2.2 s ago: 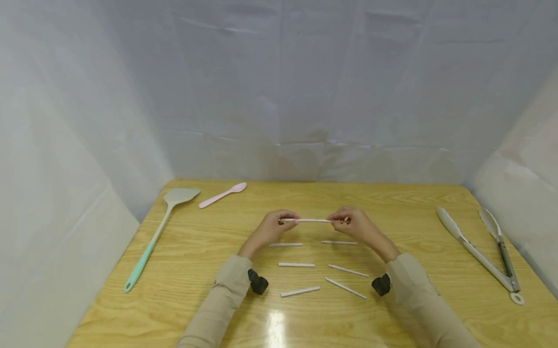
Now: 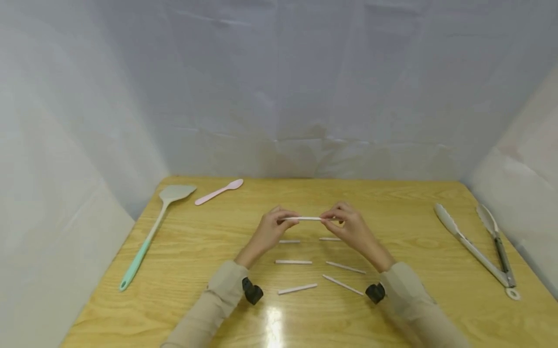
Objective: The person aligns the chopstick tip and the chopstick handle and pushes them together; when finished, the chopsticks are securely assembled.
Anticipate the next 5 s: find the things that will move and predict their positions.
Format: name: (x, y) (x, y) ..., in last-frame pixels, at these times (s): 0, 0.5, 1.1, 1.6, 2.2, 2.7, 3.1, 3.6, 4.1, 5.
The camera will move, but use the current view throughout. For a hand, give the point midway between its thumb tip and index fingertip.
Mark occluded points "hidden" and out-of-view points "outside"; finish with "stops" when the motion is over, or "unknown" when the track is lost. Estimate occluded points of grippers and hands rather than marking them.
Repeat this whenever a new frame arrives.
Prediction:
left hand: (292, 218) (291, 217) (284, 213) (280, 212) stops
right hand: (313, 220) (313, 219) (322, 216) stops

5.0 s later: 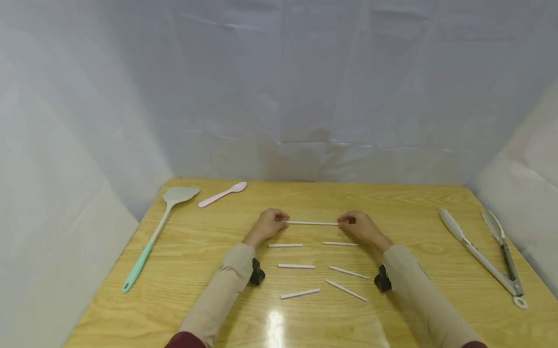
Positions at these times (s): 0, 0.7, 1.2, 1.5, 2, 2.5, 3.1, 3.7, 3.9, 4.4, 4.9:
white chopstick handle: (286, 246) (286, 246) (286, 246) (286, 246) (286, 246) (287, 246) (287, 246) (290, 240) (292, 236) (297, 231) (297, 230)
white chopstick tip: (340, 244) (340, 244) (340, 244) (340, 244) (340, 244) (338, 243) (338, 243) (337, 237) (336, 234) (329, 233) (330, 232)
left hand: (282, 219) (279, 220) (277, 229) (277, 234) (279, 239) (278, 242) (278, 243) (280, 238) (282, 235) (287, 230) (288, 230)
right hand: (329, 221) (333, 220) (334, 227) (333, 234) (331, 241) (331, 241) (331, 241) (330, 237) (328, 234) (322, 232) (323, 232)

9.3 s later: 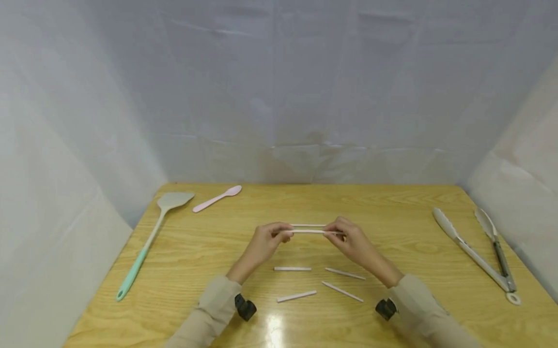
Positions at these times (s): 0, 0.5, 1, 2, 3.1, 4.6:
left hand: (286, 230) (287, 231) (286, 228) (279, 224) (275, 228) (273, 230)
right hand: (315, 232) (316, 234) (315, 229) (324, 225) (323, 227) (321, 229)

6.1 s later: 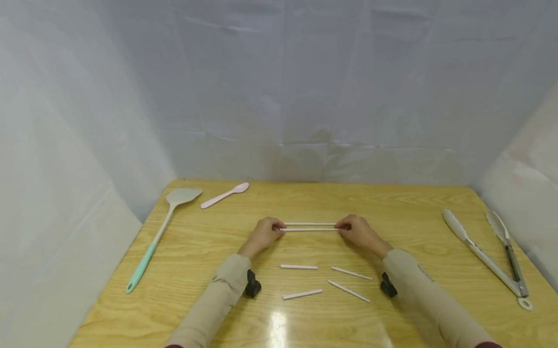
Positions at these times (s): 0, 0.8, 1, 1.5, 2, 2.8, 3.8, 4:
left hand: (279, 228) (282, 227) (284, 230) (281, 241) (282, 253) (289, 263) stops
right hand: (328, 228) (330, 225) (332, 228) (335, 235) (336, 253) (338, 269) stops

